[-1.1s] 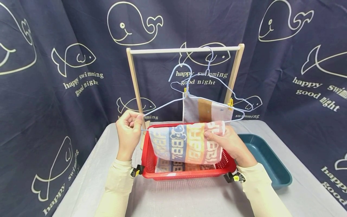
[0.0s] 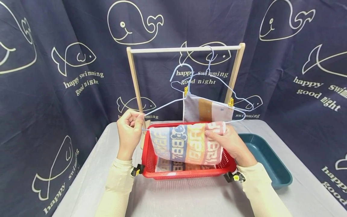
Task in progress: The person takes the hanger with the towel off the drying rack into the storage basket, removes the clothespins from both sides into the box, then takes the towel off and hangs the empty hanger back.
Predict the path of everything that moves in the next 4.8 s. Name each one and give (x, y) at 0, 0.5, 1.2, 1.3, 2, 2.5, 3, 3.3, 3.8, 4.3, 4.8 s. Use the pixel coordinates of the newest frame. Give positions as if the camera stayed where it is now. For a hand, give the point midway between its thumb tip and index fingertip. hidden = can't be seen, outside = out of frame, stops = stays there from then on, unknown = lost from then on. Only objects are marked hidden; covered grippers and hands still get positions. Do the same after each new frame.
colorful lettered towel: (187, 145) (187, 146) (186, 143) (186, 142) (193, 153) (193, 154) (193, 157) (191, 160) stops

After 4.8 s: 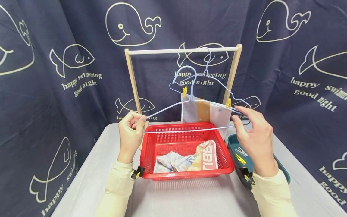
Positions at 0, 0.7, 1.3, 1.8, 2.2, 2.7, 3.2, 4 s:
left hand: (148, 117) (151, 119) (151, 119) (149, 118) (141, 113) (131, 98) (136, 95) (142, 101)
right hand: (239, 111) (239, 113) (239, 114) (239, 114) (240, 114) (243, 114) stops

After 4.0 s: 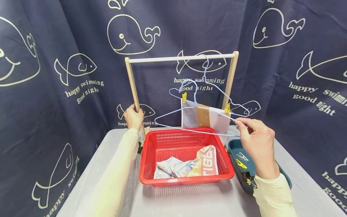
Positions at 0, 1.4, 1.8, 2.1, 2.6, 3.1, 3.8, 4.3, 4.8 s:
plain blue wire hanger: (196, 116) (188, 90) (180, 79) (172, 78) (164, 83) (161, 87) (160, 90) stops
right hand: (242, 120) (229, 98) (217, 83) (206, 81) (195, 85) (191, 90) (190, 95) (188, 98) (188, 102)

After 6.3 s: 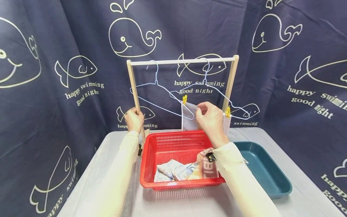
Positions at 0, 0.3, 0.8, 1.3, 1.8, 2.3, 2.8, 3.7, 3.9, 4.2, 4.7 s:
notched blue wire hanger: (206, 94) (206, 94) (206, 94) (206, 94) (206, 94) (206, 94) (209, 85) (218, 67) (218, 69) (216, 82) (213, 100)
gray, tan and white striped towel: (202, 121) (202, 121) (202, 121) (202, 121) (202, 121) (202, 121) (206, 118) (213, 112) (212, 119) (210, 129) (209, 138)
yellow clothespin: (228, 112) (228, 112) (228, 112) (228, 112) (227, 112) (227, 111) (233, 104) (249, 89) (249, 93) (245, 105) (241, 123)
yellow clothespin: (184, 99) (184, 99) (184, 99) (184, 99) (184, 100) (184, 99) (186, 92) (190, 77) (187, 82) (186, 92) (187, 108)
right hand: (202, 108) (212, 103) (230, 95) (234, 99) (234, 103) (235, 101) (241, 92) (260, 74) (260, 77) (255, 89) (250, 110)

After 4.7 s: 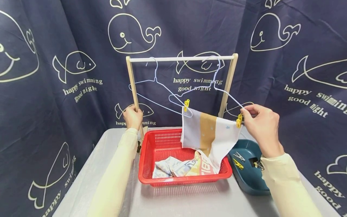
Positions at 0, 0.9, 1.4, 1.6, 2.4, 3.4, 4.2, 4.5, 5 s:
notched blue wire hanger: (213, 98) (208, 127) (201, 126) (199, 126) (194, 121) (186, 116) (183, 118) (183, 117) (183, 116)
gray, tan and white striped towel: (209, 135) (209, 148) (206, 147) (204, 146) (198, 147) (190, 146) (187, 148) stops
yellow clothespin: (239, 121) (240, 154) (236, 152) (233, 147) (226, 136) (217, 128) (213, 130) (213, 129) (214, 126)
yellow clothespin: (187, 105) (182, 141) (176, 143) (175, 142) (167, 135) (157, 132) (154, 136) stops
left hand: (142, 110) (142, 110) (140, 106) (136, 106) (150, 115) (147, 123) (146, 127) stops
right hand: (248, 108) (244, 137) (239, 135) (238, 134) (231, 126) (224, 117) (219, 119) (223, 116) (221, 124)

